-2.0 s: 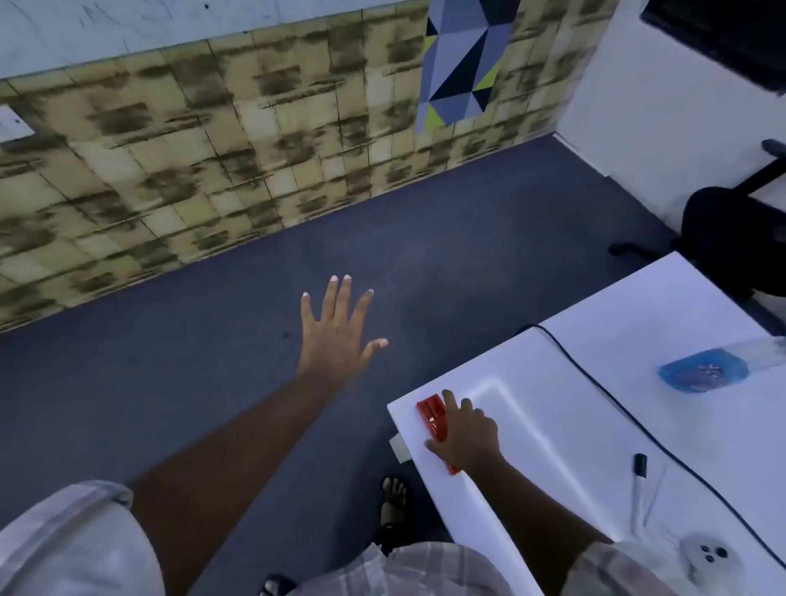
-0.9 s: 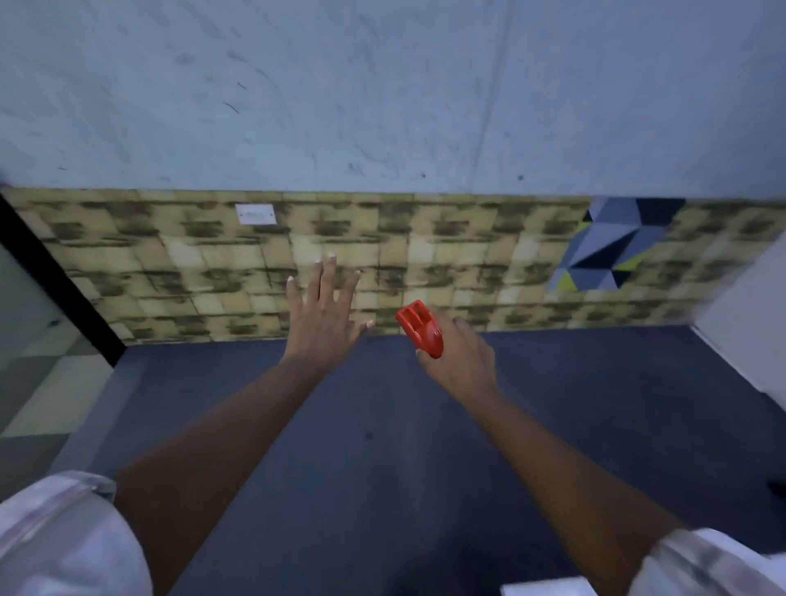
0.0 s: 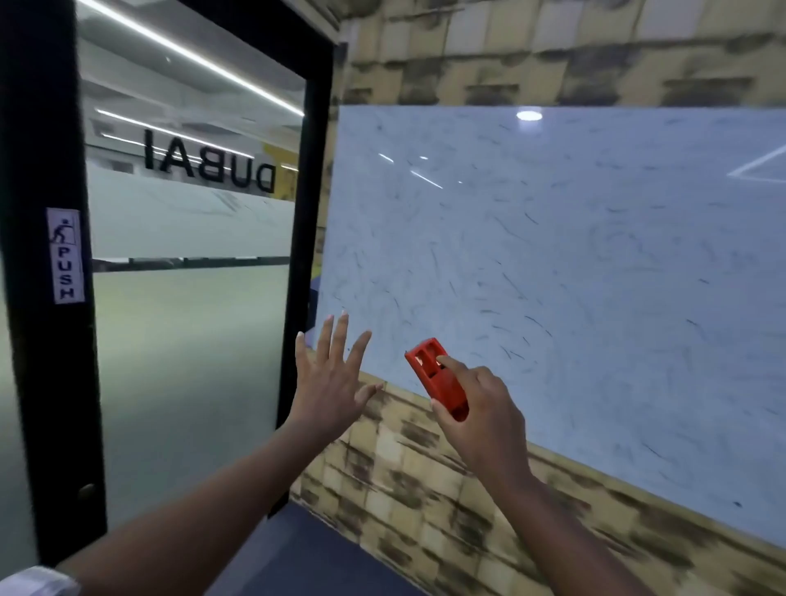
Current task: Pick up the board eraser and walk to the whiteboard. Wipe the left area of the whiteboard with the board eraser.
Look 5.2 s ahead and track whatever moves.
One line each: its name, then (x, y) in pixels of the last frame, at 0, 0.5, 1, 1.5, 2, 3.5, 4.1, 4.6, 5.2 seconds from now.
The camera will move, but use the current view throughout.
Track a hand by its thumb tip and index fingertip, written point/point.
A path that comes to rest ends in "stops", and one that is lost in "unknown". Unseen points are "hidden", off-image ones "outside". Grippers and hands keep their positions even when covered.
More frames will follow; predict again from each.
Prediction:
red board eraser: (440, 380) (430, 267) (397, 223) (357, 187) (346, 180) (358, 118) (340, 125) (363, 109) (357, 128)
left hand: (382, 380)/(362, 327) (375, 265)/(360, 225) (343, 236)/(328, 203) (307, 201)/(293, 176) (312, 196)/(304, 175) (336, 147)/(335, 132) (334, 148)/(333, 134) (333, 152)/(333, 139) (332, 161)/(332, 147)
right hand: (432, 404)/(448, 355) (428, 284)/(438, 252) (396, 238)/(403, 212) (357, 203)/(362, 177) (346, 192)/(351, 171) (359, 126)/(362, 111) (337, 131)/(341, 118) (361, 116)/(369, 106) (357, 137)/(360, 126)

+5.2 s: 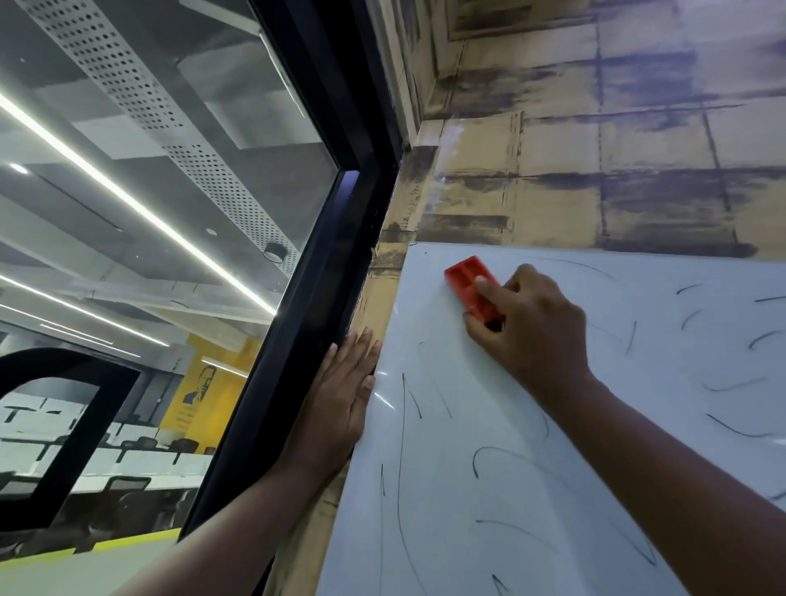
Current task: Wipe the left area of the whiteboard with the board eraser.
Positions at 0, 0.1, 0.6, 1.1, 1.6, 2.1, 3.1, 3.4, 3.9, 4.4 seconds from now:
red board eraser: (478, 292) (491, 288) (417, 365) (483, 367) (484, 384) (453, 434) (399, 570) (531, 540) outside outside
left hand: (365, 376)/(373, 337) (363, 382)/(371, 342) (363, 400)/(367, 356) (356, 423)/(364, 377) (351, 439)/(358, 391) (345, 457)/(353, 408) (325, 523)/(334, 466) (320, 537)/(332, 480) (316, 552)/(326, 492) outside/(311, 565)
right hand: (474, 318)/(490, 288) (485, 310)/(507, 284) (422, 393)/(434, 359) (470, 401)/(488, 365) (483, 415)/(497, 383) (445, 475)/(461, 430) outside/(416, 536) (525, 589)/(539, 514) outside outside

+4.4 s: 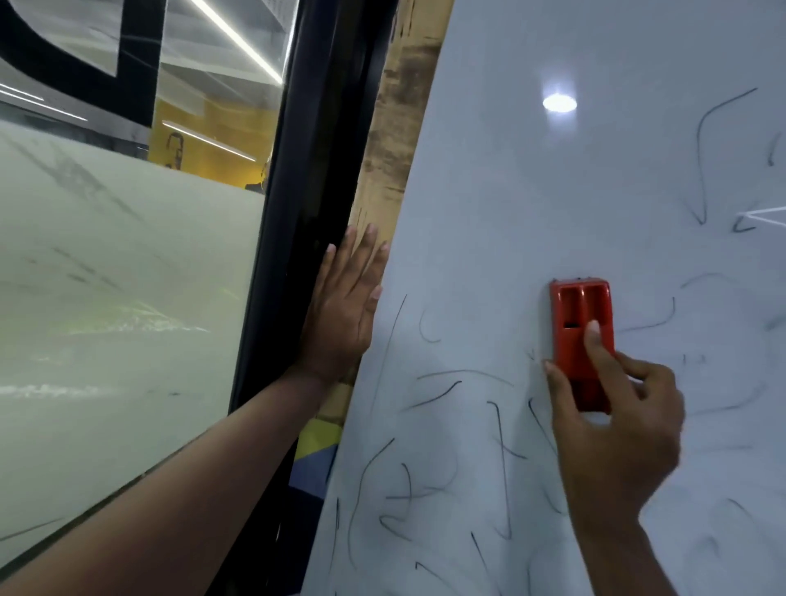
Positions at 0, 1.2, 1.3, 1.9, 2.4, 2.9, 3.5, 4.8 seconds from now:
red board eraser: (583, 343) (505, 351) (479, 342) (433, 315) (499, 327) (421, 403) (457, 414) (436, 374)
left hand: (370, 280)/(379, 239) (358, 328)/(365, 285) (358, 333)/(364, 289) (353, 354)/(360, 308) (351, 355)/(360, 312) (352, 355)/(360, 310) (351, 363)/(356, 320) (332, 413)/(342, 364)
right hand: (556, 368)/(608, 331) (482, 377)/(538, 334) (458, 372)/(503, 323) (433, 355)/(461, 297) (492, 360)/(531, 303) (436, 433)/(449, 375) (440, 445)/(477, 401) (432, 405)/(464, 352)

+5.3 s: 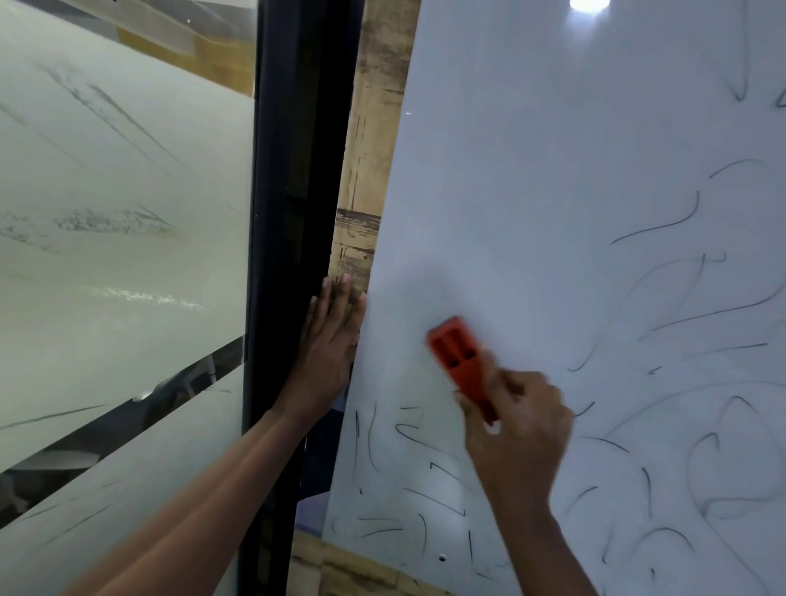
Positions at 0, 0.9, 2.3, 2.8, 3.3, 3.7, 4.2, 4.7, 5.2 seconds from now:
red board eraser: (469, 369) (376, 465) (502, 490) (396, 487) (371, 544) (357, 511) (356, 569) (427, 500) (389, 579)
left hand: (350, 329)/(352, 287) (349, 362)/(352, 316) (343, 406)/(339, 362) (345, 414)/(342, 365) (337, 436)/(346, 372) (338, 446)/(343, 373) (338, 474)/(338, 375) (341, 484)/(335, 375) (339, 480)/(344, 387)
right hand: (475, 394)/(503, 355) (395, 487)/(376, 444) (487, 521)/(533, 483) (399, 522)/(401, 468) (389, 580)/(368, 531) (390, 527)/(357, 493) outside/(366, 568) (433, 529)/(444, 484) outside/(394, 558)

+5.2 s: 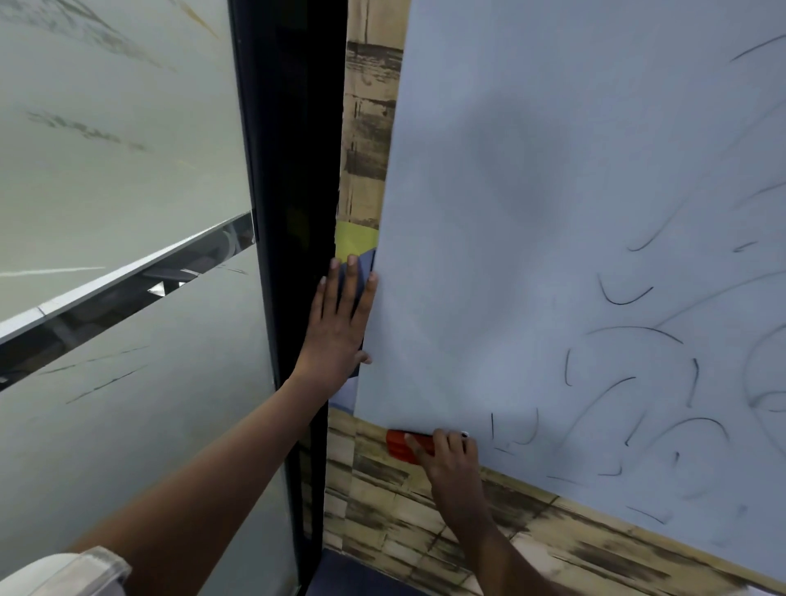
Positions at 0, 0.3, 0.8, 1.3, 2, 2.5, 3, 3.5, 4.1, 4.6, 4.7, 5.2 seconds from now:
red board eraser: (415, 447) (441, 435) (497, 402) (425, 446) (544, 457) (513, 469) (559, 407) (520, 478) (587, 413) (641, 413) (647, 412) (536, 366)
left hand: (367, 365)/(367, 275) (394, 381)/(412, 310) (412, 391)/(422, 312) (413, 391)/(421, 313) (418, 394)/(422, 315) (419, 395)/(420, 316) (420, 395)/(420, 317) (417, 397)/(425, 321) (501, 272)/(489, 217) (497, 275)/(492, 222) (498, 276)/(493, 224) (496, 280)/(493, 228)
right hand: (430, 472)/(420, 432) (417, 461)/(445, 438) (460, 411)/(496, 421) (403, 446)/(425, 448) (534, 450)/(534, 456) (503, 465)/(509, 472) (567, 404)/(548, 415) (519, 471)/(512, 481) (558, 421)/(617, 410) (625, 414)/(688, 416) (640, 410)/(704, 416) (536, 372)/(576, 339)

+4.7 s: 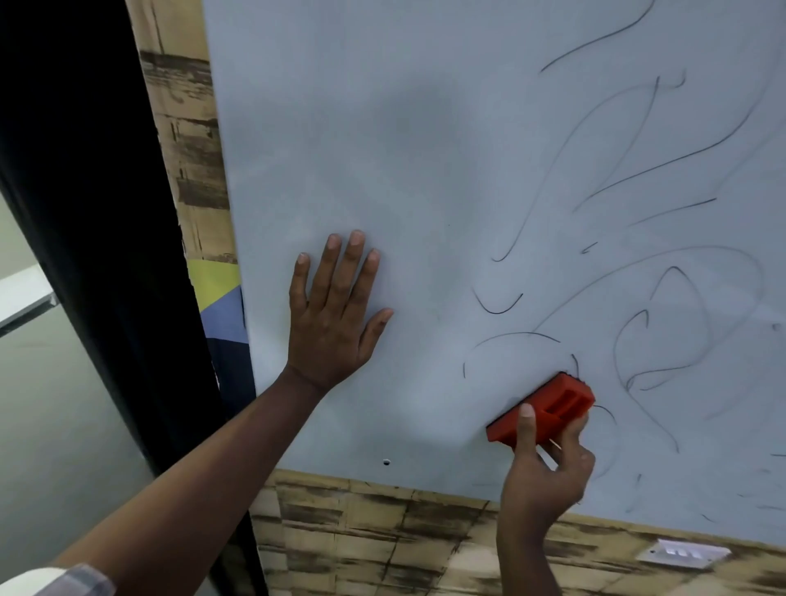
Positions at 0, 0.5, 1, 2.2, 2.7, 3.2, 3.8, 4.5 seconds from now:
red board eraser: (540, 412) (433, 385) (541, 340) (571, 221) (501, 234) outside outside outside
left hand: (381, 299)/(361, 247) (379, 303)/(361, 251) (380, 304)/(363, 254) (406, 69)/outside (416, 63)/outside (417, 44)/outside outside outside
right hand: (533, 412)/(589, 406) (435, 391)/(465, 352) (509, 350)/(569, 326) (550, 242)/(605, 169) (501, 262)/(509, 188) outside (558, 37)/outside outside

